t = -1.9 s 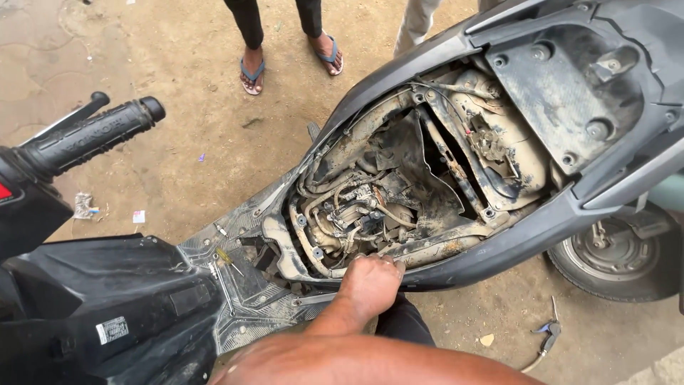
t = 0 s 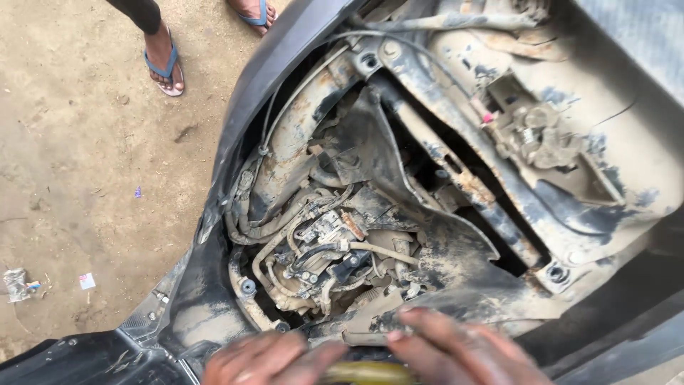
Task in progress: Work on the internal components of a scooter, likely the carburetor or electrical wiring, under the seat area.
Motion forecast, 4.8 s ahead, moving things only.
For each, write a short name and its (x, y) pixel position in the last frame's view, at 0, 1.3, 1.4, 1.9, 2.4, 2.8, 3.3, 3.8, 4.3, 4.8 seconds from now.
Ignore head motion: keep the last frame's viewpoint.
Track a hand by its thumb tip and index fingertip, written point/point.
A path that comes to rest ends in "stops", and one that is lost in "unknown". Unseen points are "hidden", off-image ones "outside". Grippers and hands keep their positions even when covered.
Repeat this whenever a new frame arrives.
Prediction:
yellow-handled screwdriver: (366, 372) (514, 280) (527, 272) (483, 253) (482, 237) (477, 237) (480, 234) (466, 243) (467, 237) (463, 233)
dusty black rubber flap: (411, 203) (431, 230) (428, 232) (417, 235) (407, 228) (404, 234) (407, 234) (414, 231) (418, 237) (414, 232)
left hand: (306, 384)/(307, 367) (440, 202)/(439, 197) (443, 204)/(441, 196) (437, 201)/(434, 194) (427, 200)/(415, 193) (424, 200)/(418, 194) (431, 196)/(428, 190) (434, 200)/(428, 194) (440, 211)/(432, 198) (439, 210)/(434, 196)

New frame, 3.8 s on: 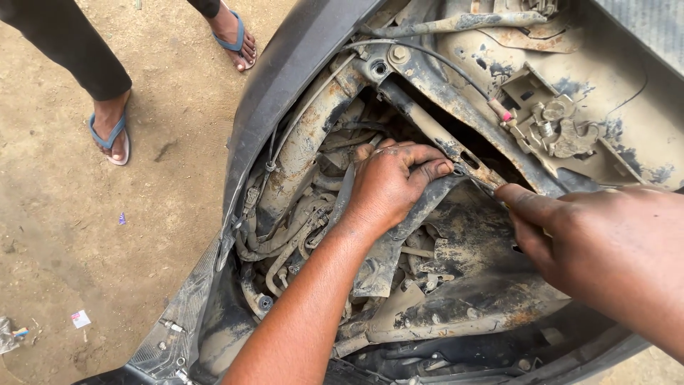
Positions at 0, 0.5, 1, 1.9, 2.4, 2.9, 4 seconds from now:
yellow-handled screwdriver: (500, 200) (501, 196) (500, 194) (521, 197) (510, 199) (509, 198) (475, 181)
dusty black rubber flap: (433, 203) (438, 209) (433, 205) (435, 197) (441, 201) (440, 196) (437, 189)
left hand: (453, 168)/(442, 165) (459, 178)/(447, 168) (459, 177)/(450, 165) (448, 162)/(445, 160) (449, 157)/(446, 158) (449, 158)/(448, 156) (450, 149)/(437, 137)
right hand: (519, 224)/(506, 187) (523, 222)/(512, 184) (522, 233)/(500, 192) (520, 218)/(511, 186) (517, 215)/(514, 187) (525, 217)/(514, 188) (488, 216)/(484, 185)

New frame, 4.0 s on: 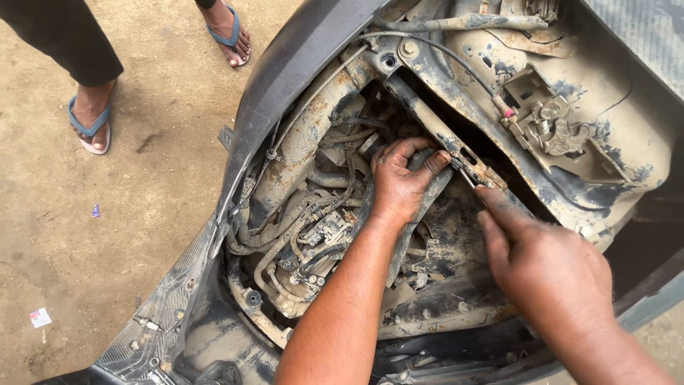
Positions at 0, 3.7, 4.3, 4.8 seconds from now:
dusty black rubber flap: (436, 198) (468, 217) (436, 213) (432, 205)
left hand: (452, 159)/(439, 148) (463, 178)/(472, 155) (456, 177)/(471, 143) (453, 172)/(469, 139)

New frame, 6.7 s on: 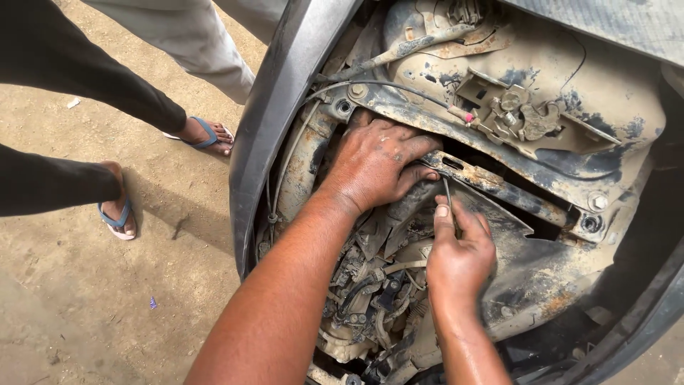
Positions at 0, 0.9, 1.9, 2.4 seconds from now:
yellow-handled screwdriver: (450, 205) (472, 230) (557, 216) (592, 201)
dusty black rubber flap: (419, 205) (428, 212) (422, 200) (441, 196)
left hand: (433, 178)/(437, 142) (442, 187)/(430, 147) (382, 173)/(348, 159) (405, 157)/(388, 160)
right hand: (444, 208)/(440, 198) (505, 234)/(487, 219) (579, 233)/(551, 194) (601, 213)/(577, 180)

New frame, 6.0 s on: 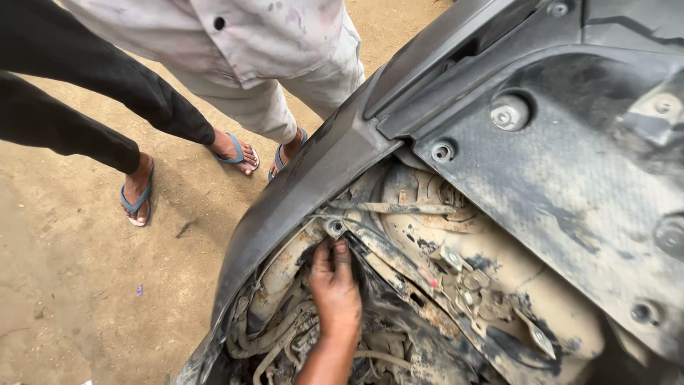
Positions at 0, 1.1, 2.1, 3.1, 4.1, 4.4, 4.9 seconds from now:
yellow-handled screwdriver: hidden (403, 325) (352, 302) outside outside outside outside
dusty black rubber flap: (385, 310) (383, 254) stops
left hand: (347, 246)/(350, 247) outside outside outside outside outside outside

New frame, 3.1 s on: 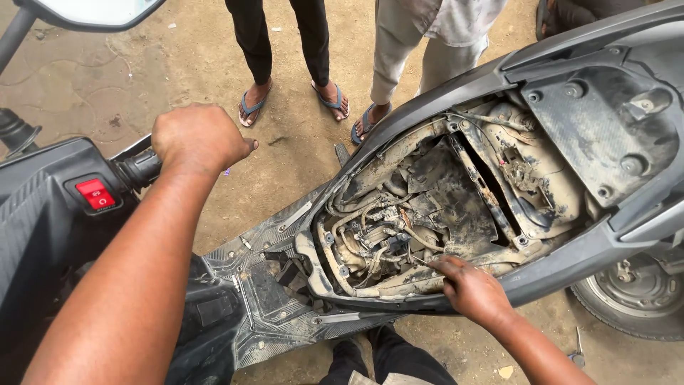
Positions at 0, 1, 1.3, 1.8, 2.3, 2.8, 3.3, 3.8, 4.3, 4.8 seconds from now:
yellow-handled screwdriver: (430, 265) outside outside (464, 377) (453, 346) (463, 267) (551, 178) (538, 182) stops
black throttle grip: (182, 153) (163, 166) (168, 157) (157, 159) (188, 155) (199, 151) (170, 154) (183, 154) (179, 154) (172, 152)
left hand: (254, 147)/(210, 137) (213, 160)/(182, 153) (226, 166)/(190, 170) (210, 176)/(186, 170) (240, 171)/(215, 175) (259, 165)/(231, 129) (208, 145)/(193, 135) (214, 146)/(203, 138) (233, 167)/(205, 164) (225, 167)/(200, 156)
right hand: (449, 287)/(432, 267) outside/(474, 381) outside/(463, 383) outside/(461, 375) (470, 368)/(450, 339) (490, 286)/(467, 268) (562, 196)/(549, 177) (532, 207)/(537, 197) stops

